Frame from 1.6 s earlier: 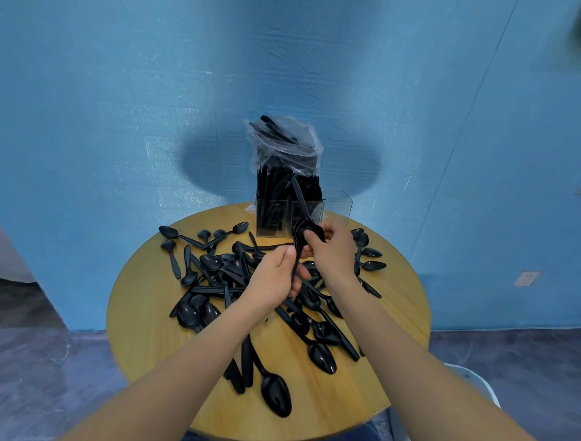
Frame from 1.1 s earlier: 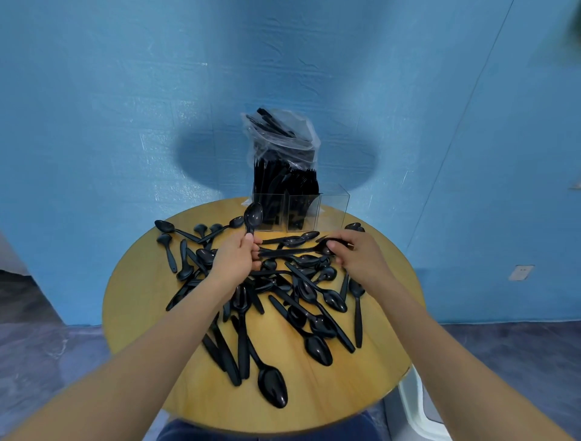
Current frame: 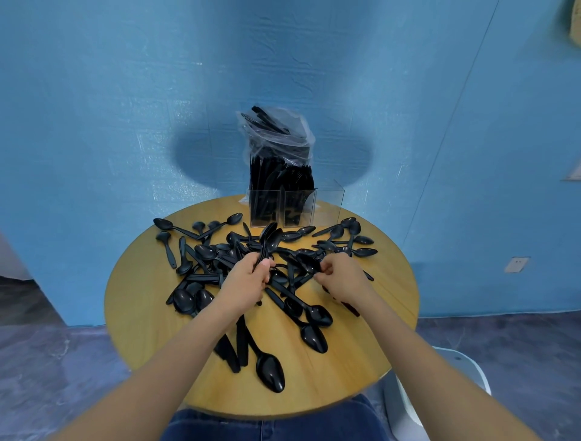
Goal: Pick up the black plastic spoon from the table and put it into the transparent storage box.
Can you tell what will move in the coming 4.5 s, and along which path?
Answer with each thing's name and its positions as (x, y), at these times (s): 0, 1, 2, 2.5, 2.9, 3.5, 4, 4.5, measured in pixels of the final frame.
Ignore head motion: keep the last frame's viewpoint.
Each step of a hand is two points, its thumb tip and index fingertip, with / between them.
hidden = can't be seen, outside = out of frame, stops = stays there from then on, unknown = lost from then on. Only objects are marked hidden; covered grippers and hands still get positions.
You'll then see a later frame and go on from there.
bunch of black plastic spoons: (265, 250) (271, 240) (284, 230) (305, 235) (311, 233) (326, 201) (324, 187) (324, 198)
left hand: (267, 257)/(277, 261) (279, 230)/(283, 242) (287, 221)/(291, 229) (299, 224)/(311, 231) (306, 223)/(323, 245) (322, 197)/(324, 208) (302, 207)/(306, 183) (312, 217)/(313, 194)
right hand: (315, 272)/(319, 274) (283, 242)/(285, 252) (290, 221)/(296, 213) (302, 224)/(302, 222) (318, 205)/(320, 205) (340, 183)/(340, 179) (344, 168)/(343, 166) (344, 192)/(353, 188)

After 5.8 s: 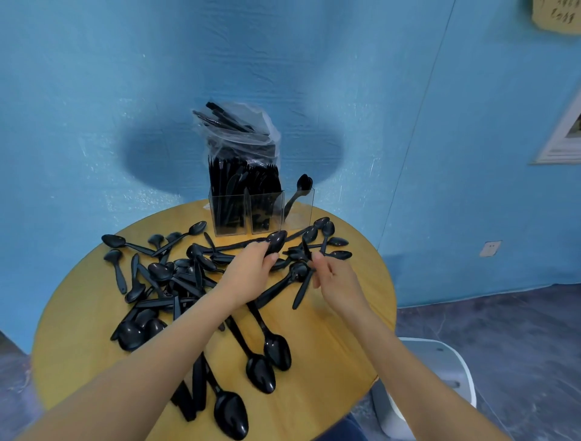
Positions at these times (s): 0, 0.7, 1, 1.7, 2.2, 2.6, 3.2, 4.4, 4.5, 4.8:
bunch of black plastic spoons: (263, 255) (268, 252) (248, 250) (218, 235) (232, 259) (231, 282) (202, 325) (281, 265) (281, 263) (270, 260)
black plastic spoon: (219, 392) (219, 392) (219, 392) (219, 392) (219, 392) (219, 392) (241, 350) hidden hidden hidden
black plastic spoon: (248, 352) (248, 352) (248, 352) (248, 352) (248, 352) (248, 352) (237, 338) hidden hidden hidden
left hand: (276, 249)/(271, 262) (271, 233)/(281, 240) (246, 232)/(260, 233) (225, 224)/(230, 227) (248, 245)/(242, 255) (237, 280)/(233, 292) (202, 325)/(194, 354) (279, 262)/(279, 284) (280, 262)/(280, 281) (269, 259)/(272, 272)
right hand: (314, 250)/(311, 281) (272, 249)/(262, 237) (243, 283)/(256, 263) (290, 255)/(274, 249) (298, 241)/(289, 245) (252, 262)/(254, 246) (254, 362)/(253, 329) (304, 262)/(299, 252) (304, 254)/(301, 251) (299, 254)/(293, 243)

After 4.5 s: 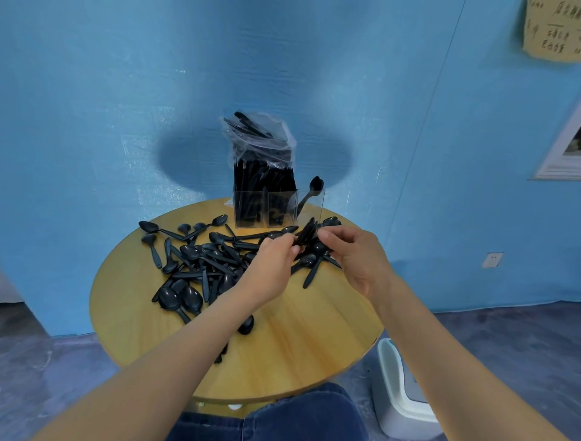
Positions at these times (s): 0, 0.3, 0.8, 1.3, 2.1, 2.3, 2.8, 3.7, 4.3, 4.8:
bunch of black plastic spoons: (297, 244) (288, 241) (283, 241) (282, 244) (284, 249) (288, 253) (269, 278) (210, 268) (211, 283) (180, 294)
left hand: (296, 242)/(295, 258) (287, 240)/(289, 251) (283, 242)/(285, 251) (282, 251)/(280, 258) (284, 253)/(287, 257) (290, 254)/(287, 266) (276, 266)/(280, 275) (209, 268)/(217, 270) (205, 273)/(217, 296) (176, 289)/(193, 298)
right hand: (316, 235)/(315, 232) (312, 235)/(308, 226) (302, 226)/(298, 228) (309, 227)/(299, 233) (305, 230)/(306, 238) (303, 222)/(303, 235) (282, 239)/(283, 240) (290, 267)/(276, 264) (223, 256)/(224, 241) (230, 297)/(237, 292)

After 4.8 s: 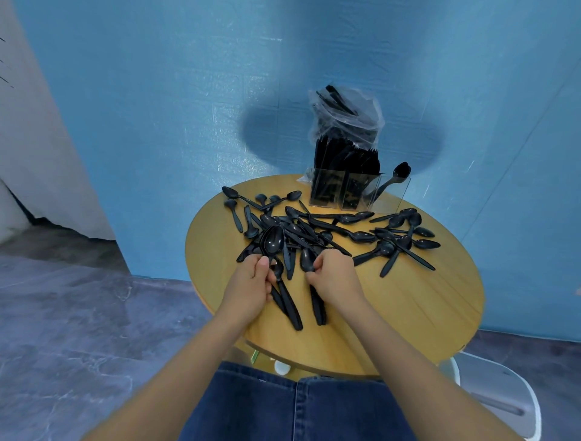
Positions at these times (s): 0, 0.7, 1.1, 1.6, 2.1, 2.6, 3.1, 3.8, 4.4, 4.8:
bunch of black plastic spoons: (267, 259) (278, 261) (241, 264) (242, 263) (301, 246) (340, 226) (369, 191) (403, 167) (392, 182) (392, 182)
left hand: (264, 254)/(277, 265) (272, 250)/(283, 261) (237, 255)/(251, 266) (237, 254)/(251, 264) (289, 236)/(300, 247) (338, 213)/(346, 228) (371, 178)/(374, 196) (369, 189)/(379, 166) (379, 210)/(380, 193) (353, 236)/(361, 226)
right hand: (308, 271)/(314, 268) (279, 252)/(283, 253) (274, 277)/(288, 272) (294, 271)/(301, 270) (296, 245)/(306, 248) (335, 219)/(346, 221) (374, 164)/(375, 166) (416, 146)/(420, 148) (412, 199)/(418, 194) (394, 244)/(408, 233)

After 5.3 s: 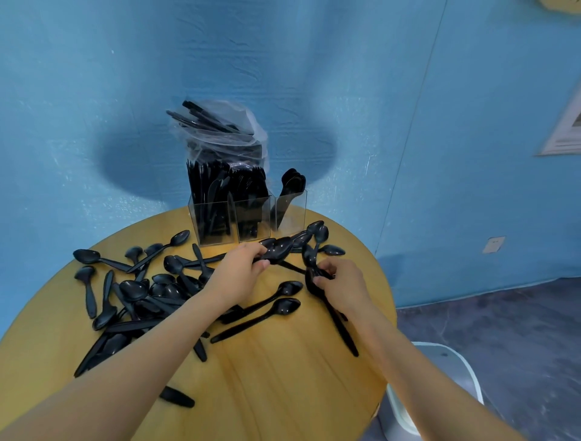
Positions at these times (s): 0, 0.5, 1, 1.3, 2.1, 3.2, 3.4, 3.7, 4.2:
bunch of black plastic spoons: (263, 259) (247, 255) (233, 262) (243, 267) (250, 281) (244, 279) (243, 275) (244, 270) (249, 278)
left hand: (267, 255)/(267, 245) (252, 252)/(254, 256) (231, 262)/(240, 260) (253, 278)/(249, 275) (251, 284)/(251, 294) (239, 289)/(240, 288) (238, 278)/(241, 289) (242, 269)/(252, 279) (246, 269)/(250, 277)
right hand: (314, 275)/(314, 264) (294, 266)/(297, 274) (274, 260)/(271, 269) (264, 255)/(265, 262) (270, 264)/(264, 266) (294, 249)/(284, 247) (291, 259)/(278, 279) (275, 282)/(275, 274) (254, 284)/(250, 277)

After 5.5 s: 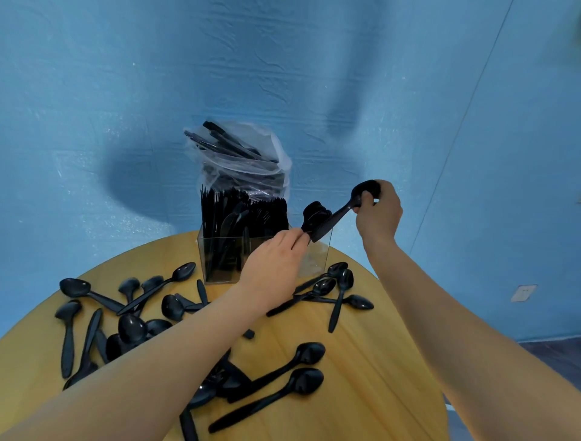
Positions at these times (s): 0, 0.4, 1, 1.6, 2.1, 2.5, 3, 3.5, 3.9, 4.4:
bunch of black plastic spoons: (338, 216) (327, 208) (303, 231) (293, 230) stops
bunch of black plastic spoons: (310, 292) (310, 292) (310, 292) (310, 292) (316, 310) (295, 319) (252, 318) (245, 325) (234, 325) (251, 336)
black plastic spoon: (340, 299) (340, 299) (340, 299) (340, 299) (353, 320) (341, 327) (319, 319) (274, 347) (279, 348) (279, 340)
left hand: (297, 259)/(311, 227) (293, 263)/(307, 227) (284, 271)/(292, 234) (317, 295)/(317, 270) (316, 314)/(309, 299) (294, 327)/(286, 333) (241, 322)/(237, 333) (242, 339)/(246, 348) (229, 337)/(233, 339) (248, 352)/(244, 358)
right hand: (369, 193)/(366, 184) (357, 189)/(357, 179) (324, 215)/(318, 199) (336, 301)/(349, 286) (350, 324)/(351, 298) (343, 334)/(338, 305) (319, 322)/(315, 312) (277, 345)/(272, 349) (285, 340)/(277, 348) (284, 332)/(274, 336)

